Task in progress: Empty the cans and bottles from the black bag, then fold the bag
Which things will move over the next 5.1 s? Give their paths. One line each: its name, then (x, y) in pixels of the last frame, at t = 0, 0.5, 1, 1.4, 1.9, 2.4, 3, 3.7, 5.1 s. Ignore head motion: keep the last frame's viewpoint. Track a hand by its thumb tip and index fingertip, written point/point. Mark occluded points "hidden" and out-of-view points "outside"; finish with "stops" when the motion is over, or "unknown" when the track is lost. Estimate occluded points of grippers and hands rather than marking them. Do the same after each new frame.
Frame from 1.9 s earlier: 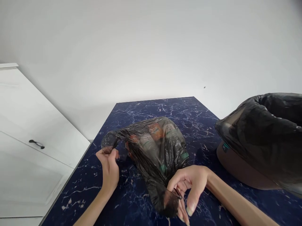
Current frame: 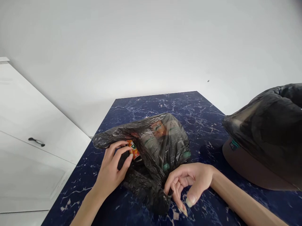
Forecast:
orange soda can: (134, 149) (133, 150) (120, 147) (80, 144) (92, 147) (89, 146) (92, 143) stops
left hand: (129, 156)/(133, 150) (142, 155)/(124, 135) (118, 150)/(107, 133) (60, 140)/(79, 136) (87, 135)/(92, 139) (79, 135)/(87, 138) (107, 143)/(91, 143) (138, 161)/(144, 162) (89, 171)/(89, 158)
right hand: (195, 211)/(164, 194) (191, 208)/(163, 192) (184, 192)/(170, 190) (181, 188)/(168, 183) (179, 188)/(166, 183) (179, 189)/(166, 183) (179, 188)/(166, 183) (184, 194)/(172, 189) (181, 137)/(179, 128)

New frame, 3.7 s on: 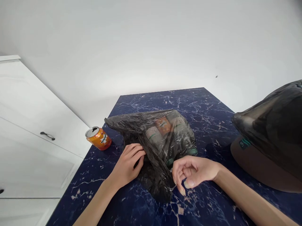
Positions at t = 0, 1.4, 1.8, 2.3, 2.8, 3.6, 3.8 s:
black plastic bag: (156, 148) (162, 149) (159, 151) (159, 150) (161, 150) (164, 142) (166, 143)
clear bottle with teal cap: hidden (114, 165) (70, 160) (71, 152) (73, 148) stops
left hand: (142, 155)/(148, 157) (96, 162)/(96, 150) (59, 146)/(43, 141) (69, 137)/(48, 129) (93, 157)/(76, 157) (157, 146)/(163, 133) (160, 149)/(161, 141)
right hand: (189, 188)/(176, 184) (186, 134)/(184, 124) (191, 129)/(191, 123) (185, 132)/(188, 123) (185, 132)/(187, 122) stops

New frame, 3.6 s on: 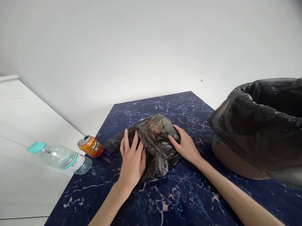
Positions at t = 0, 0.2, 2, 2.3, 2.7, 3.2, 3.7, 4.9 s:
black plastic bag: (150, 146) (151, 147) (148, 153) (148, 153) (147, 153) (148, 150) (153, 147) (142, 147)
orange soda can: (154, 127) (154, 127) hidden hidden hidden (60, 184) stops
left hand: (143, 150)/(148, 138) (145, 153)/(146, 146) unknown
right hand: (169, 136)/(172, 125) (169, 135)/(172, 125) (170, 135)/(173, 126) (170, 136)/(174, 126) (170, 136)/(173, 126) (171, 134)/(173, 126) (180, 126)/(175, 129) (170, 135)/(173, 142)

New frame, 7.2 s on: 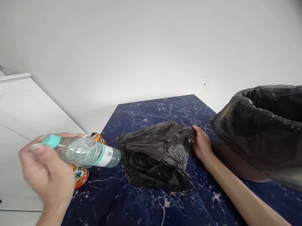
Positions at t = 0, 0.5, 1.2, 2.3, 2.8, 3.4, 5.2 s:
black plastic bag: (157, 156) (157, 157) (157, 159) (163, 174) (161, 175) (159, 176) hidden
clear bottle with teal cap: (85, 151) (98, 145) stops
left hand: (45, 145)/(55, 142) (88, 130)/(84, 125) (112, 151)/(115, 147) (150, 172)/(141, 151) (117, 174)/(122, 161) (147, 190)/(155, 169) unknown
right hand: (193, 126)/(193, 130) (191, 126)/(191, 130) (189, 127)/(190, 131) (210, 155)/(220, 168) (201, 159)/(202, 154) (185, 165)/(181, 149) unknown

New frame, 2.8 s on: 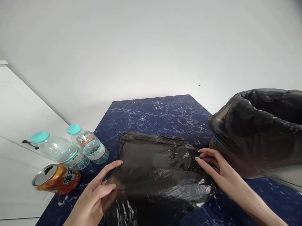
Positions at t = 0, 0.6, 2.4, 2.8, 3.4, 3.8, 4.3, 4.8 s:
black plastic bag: (160, 176) (159, 177) hidden (159, 190) (163, 183) (164, 179) (155, 166) (153, 164)
left hand: (114, 177)/(118, 162) (146, 192)/(155, 169) unknown
right hand: (200, 159)/(200, 153) (186, 165)/(181, 149) unknown

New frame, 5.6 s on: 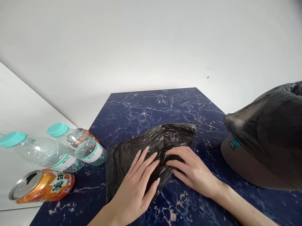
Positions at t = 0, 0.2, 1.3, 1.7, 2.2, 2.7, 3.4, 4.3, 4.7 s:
black plastic bag: (150, 157) (153, 157) (161, 156) (159, 168) (173, 172) (167, 188) (162, 163) (165, 152) (166, 157)
left hand: (156, 181)/(162, 160) (150, 177)/(157, 160) (133, 161)/(140, 160) (133, 161)/(138, 162) (153, 204)/(136, 146) (151, 189)/(153, 187) unknown
right hand: (173, 167)/(167, 165) (177, 156)/(172, 156) (182, 168)/(167, 152) (177, 183)/(160, 161) (182, 168)/(171, 162) (211, 206)/(171, 193) (179, 174)/(174, 156) (154, 158)/(154, 136) (160, 148)/(161, 134)

